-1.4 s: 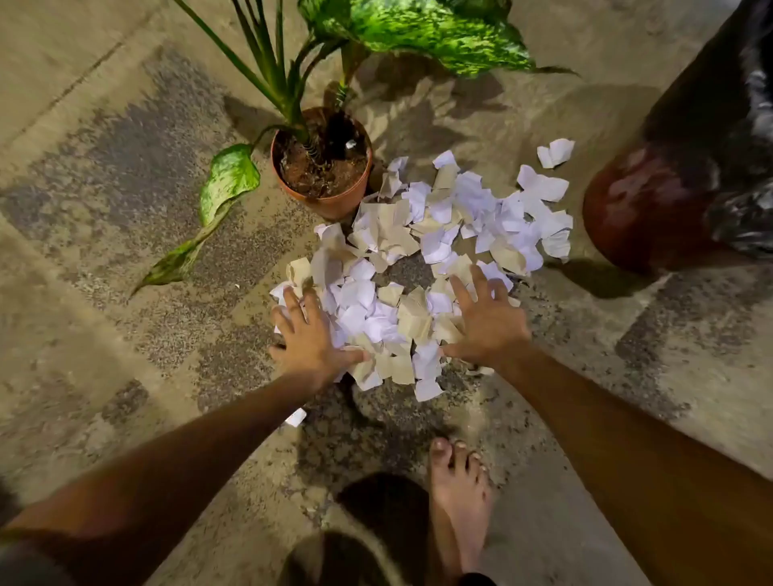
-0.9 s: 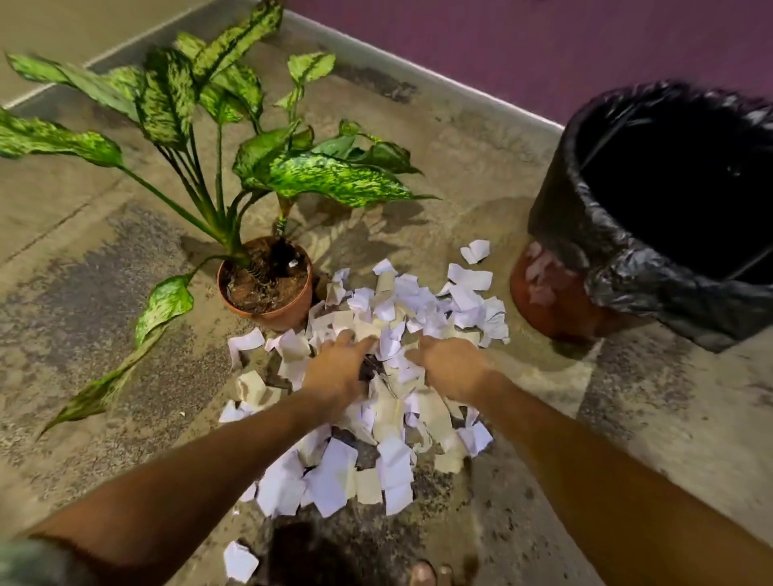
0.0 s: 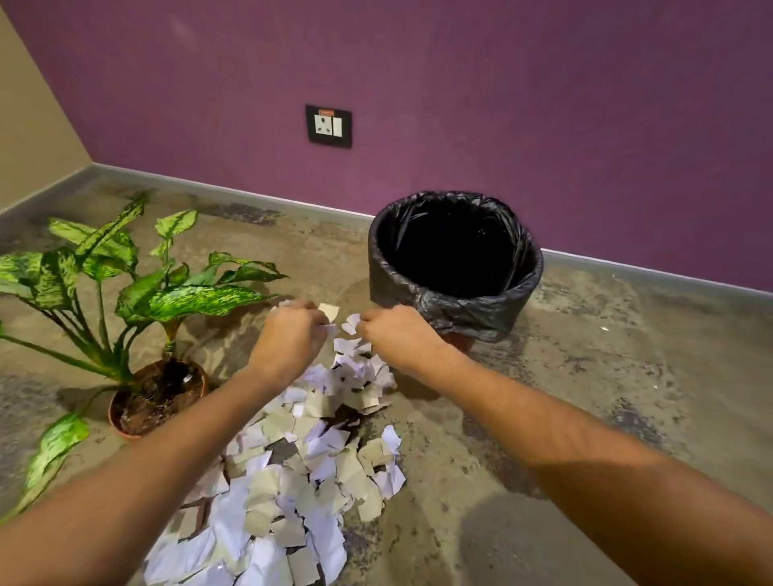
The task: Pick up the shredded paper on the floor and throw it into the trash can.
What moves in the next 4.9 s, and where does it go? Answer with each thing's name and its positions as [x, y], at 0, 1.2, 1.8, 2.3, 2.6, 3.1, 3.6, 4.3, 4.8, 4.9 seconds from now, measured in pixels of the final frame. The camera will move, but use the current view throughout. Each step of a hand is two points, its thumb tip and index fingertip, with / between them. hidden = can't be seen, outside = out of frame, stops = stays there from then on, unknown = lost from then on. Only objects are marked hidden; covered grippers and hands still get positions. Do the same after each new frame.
pile of shredded paper: [296, 477] [296, 477] [295, 453] [296, 459] [302, 433] [311, 437] [313, 424] [314, 426] [325, 408] [322, 411]
handful of paper scraps: [338, 318] [452, 287] hidden hidden hidden hidden hidden hidden hidden hidden
left hand: [318, 326]/[325, 326] [429, 259]/[451, 234] [322, 468]/[341, 446] [250, 478]/[268, 445] [236, 460]/[235, 436] [227, 480]/[210, 444] [242, 486]/[204, 467] [278, 521]/[253, 453] [286, 443]/[305, 424] [288, 429]/[305, 412]
right hand: [381, 336]/[368, 332] [452, 238]/[450, 215] [351, 466]/[355, 438] outside [266, 556]/[268, 520] outside [308, 504]/[312, 471] [367, 479]/[366, 422] [396, 435]/[375, 407] [401, 427]/[378, 401]

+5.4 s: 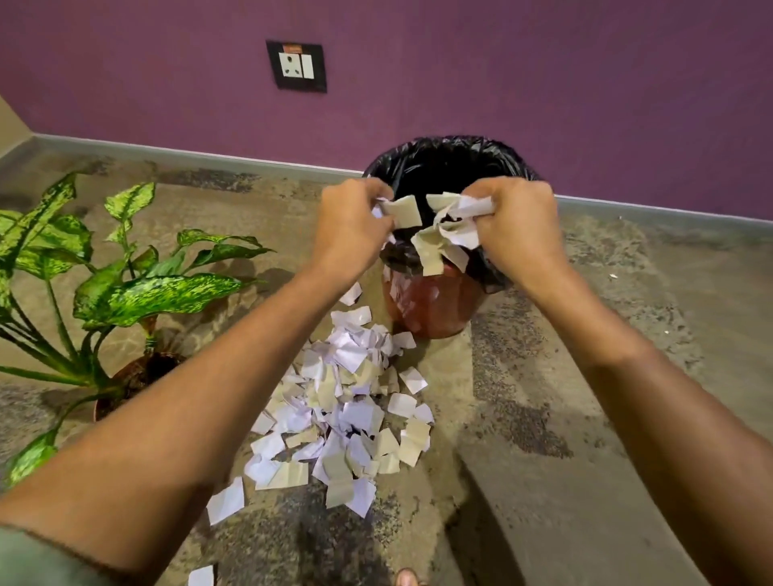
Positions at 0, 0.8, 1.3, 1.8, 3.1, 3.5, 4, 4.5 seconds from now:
pile of shredded paper: [342, 411] [342, 411] [315, 403] [314, 404] [339, 389] [336, 392] [338, 388] [363, 405]
handful of paper scraps: hidden hidden hidden hidden hidden hidden [325, 410] [374, 291]
left hand: [392, 212]/[391, 190] [391, 226]/[387, 182] [240, 480]/[195, 485] [226, 461]/[179, 459] [234, 480]/[201, 445] [249, 505]/[240, 446] [313, 426]/[312, 416] [354, 294]/[362, 282]
right hand: [492, 209]/[462, 195] [461, 192]/[488, 152] [381, 405]/[387, 390] [342, 369]/[357, 333] [313, 450]/[298, 411] [349, 432]/[321, 391] [365, 407]/[341, 396] [419, 290]/[388, 266]

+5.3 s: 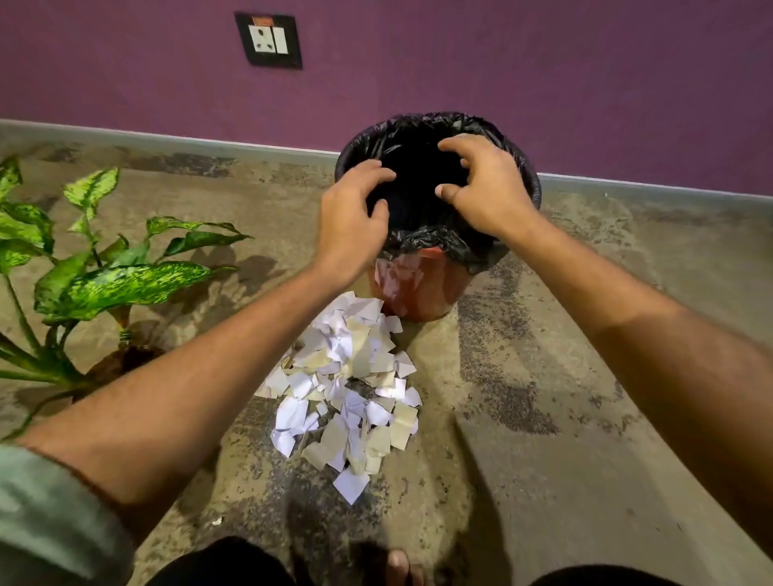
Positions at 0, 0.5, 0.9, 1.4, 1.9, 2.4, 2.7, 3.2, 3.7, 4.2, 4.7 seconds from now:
pile of shredded paper: [344, 387] [327, 386] [333, 389] [333, 389] [370, 413] [371, 412] [368, 410] [375, 415] stops
handful of white paper scraps: hidden hidden hidden hidden hidden hidden [317, 383] [325, 243] [408, 174] hidden hidden
handful of paper scraps: hidden hidden hidden hidden hidden hidden [422, 376] [416, 298] [469, 179] [456, 209] hidden
left hand: [374, 204]/[386, 173] [256, 351]/[237, 354] [259, 335]/[221, 333] [313, 362]/[285, 321] [362, 415]/[348, 357] [317, 407]/[316, 384] [298, 380]/[310, 378] [325, 221]/[329, 213] [410, 153]/[412, 151] [400, 172]/[407, 148] [294, 347]/[301, 328]
right hand: [435, 186]/[440, 142] [339, 328]/[330, 308] [306, 298]/[305, 278] [304, 344]/[308, 321] [388, 392]/[385, 346] [415, 404]/[407, 361] [435, 377]/[432, 386] [416, 277]/[410, 276] [475, 147]/[466, 147] [469, 159]/[459, 147] [356, 297]/[347, 295]

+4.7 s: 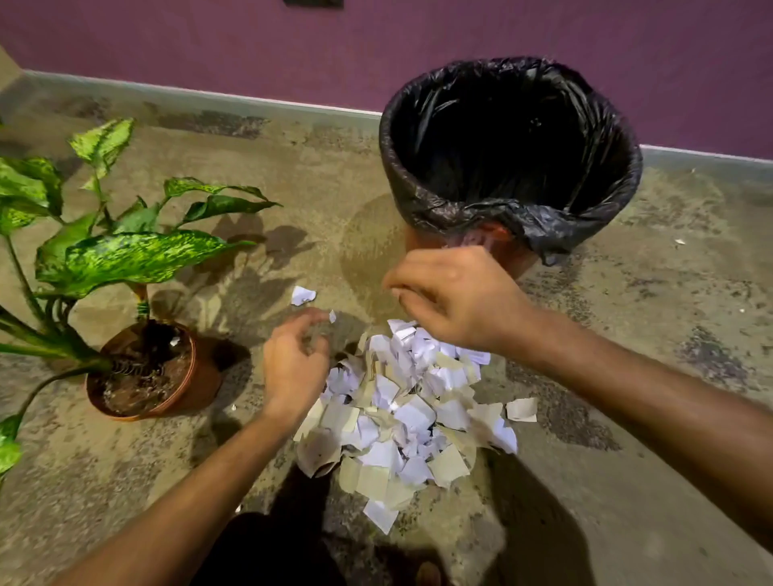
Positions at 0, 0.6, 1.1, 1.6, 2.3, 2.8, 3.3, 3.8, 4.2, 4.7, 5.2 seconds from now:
pile of shredded paper: [405, 417] [411, 403] [413, 404] [419, 401] [419, 409] [419, 409] [419, 409] [419, 409] [419, 409] [419, 399] [428, 411]
handful of white paper scraps: hidden hidden hidden [344, 410] [388, 164] [487, 98] hidden hidden hidden hidden hidden
handful of beige paper scraps: hidden hidden hidden [373, 361] [491, 91] [556, 75] hidden hidden hidden hidden hidden
left hand: [323, 333]/[331, 313] [250, 517]/[232, 500] [271, 412]/[273, 412] [338, 402]/[334, 420] [386, 140]/[388, 168] [472, 90]/[480, 90] [387, 210]/[411, 176] [282, 410]/[230, 395] [290, 417]/[233, 398] [350, 451]/[310, 396] [381, 509]/[363, 409]
right hand: [401, 284]/[390, 281] [353, 494]/[315, 453] [362, 388]/[333, 360] [395, 373]/[373, 365] [509, 121]/[501, 80] [560, 109]/[553, 74] [505, 86]/[484, 61] [345, 347]/[326, 334] [304, 335]/[292, 300] [333, 409]/[348, 383] [444, 485]/[433, 399]

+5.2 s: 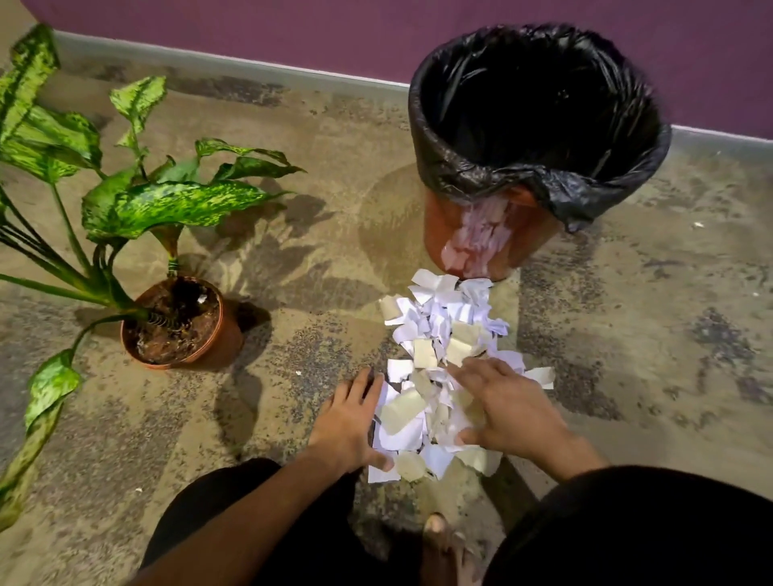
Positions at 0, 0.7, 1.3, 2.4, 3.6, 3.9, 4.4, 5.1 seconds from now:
pile of shredded paper: [441, 375] [454, 375] [479, 388] [479, 388] [465, 363] [464, 350] [474, 369] [478, 367]
handful of white paper scraps: hidden [398, 390] [451, 183] hidden hidden hidden hidden hidden
handful of paper scraps: hidden [468, 363] [586, 110] [582, 121] hidden hidden hidden hidden
handful of paper scraps: hidden hidden hidden hidden hidden [450, 389] [469, 338] [547, 102]
left hand: [394, 462]/[379, 370] [382, 380]/[390, 381] [423, 167]/[428, 160] [490, 91]/[520, 39] [438, 454]/[463, 387] [420, 397]/[434, 377] [399, 323]/[405, 323] [499, 86]/[520, 69]
right hand: [455, 440]/[447, 362] [504, 388]/[479, 378] [656, 101]/[609, 80] [578, 103]/[593, 41] [483, 460]/[474, 386] [495, 403]/[471, 368] [540, 319]/[506, 311] [594, 103]/[586, 56]

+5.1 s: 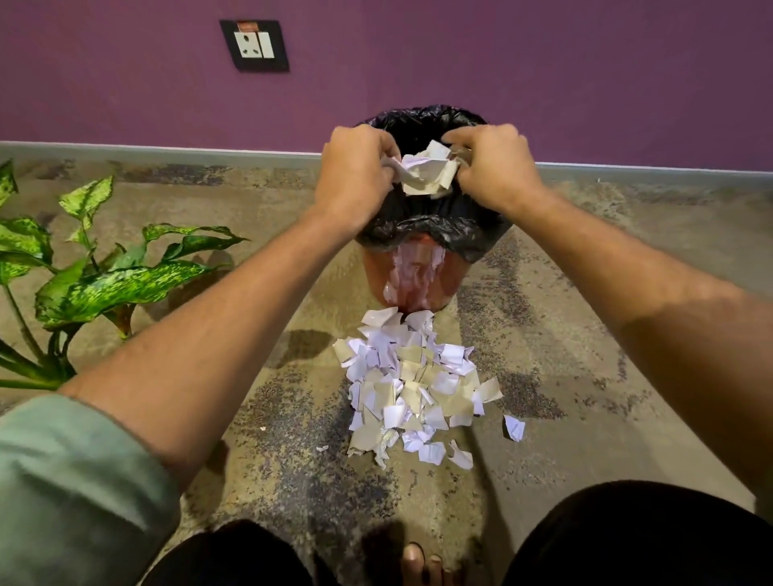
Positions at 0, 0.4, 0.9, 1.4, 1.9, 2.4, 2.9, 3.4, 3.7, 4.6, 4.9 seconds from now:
handful of white paper scraps: hidden hidden hidden hidden hidden hidden hidden [382, 344] [408, 296] hidden hidden
handful of paper scraps: hidden hidden hidden hidden hidden hidden hidden hidden [425, 397] [476, 166] [448, 191]
left hand: [386, 162]/[399, 149] [388, 244]/[384, 196] [374, 463]/[357, 383] [377, 447]/[366, 370] [379, 388]/[380, 341] [390, 385]/[385, 338] [380, 399]/[400, 366] [368, 364]/[380, 350] [393, 319]/[403, 304] [404, 187]/[405, 158] [408, 325]/[406, 297]
right hand: [461, 166]/[449, 133] [508, 211]/[495, 189] [472, 485]/[485, 392] [464, 481]/[473, 388] [459, 468]/[465, 382] [462, 477]/[463, 379] [444, 421]/[425, 372] [456, 404]/[431, 379] [449, 417]/[431, 404] [488, 155]/[468, 146] [451, 163]/[448, 129]

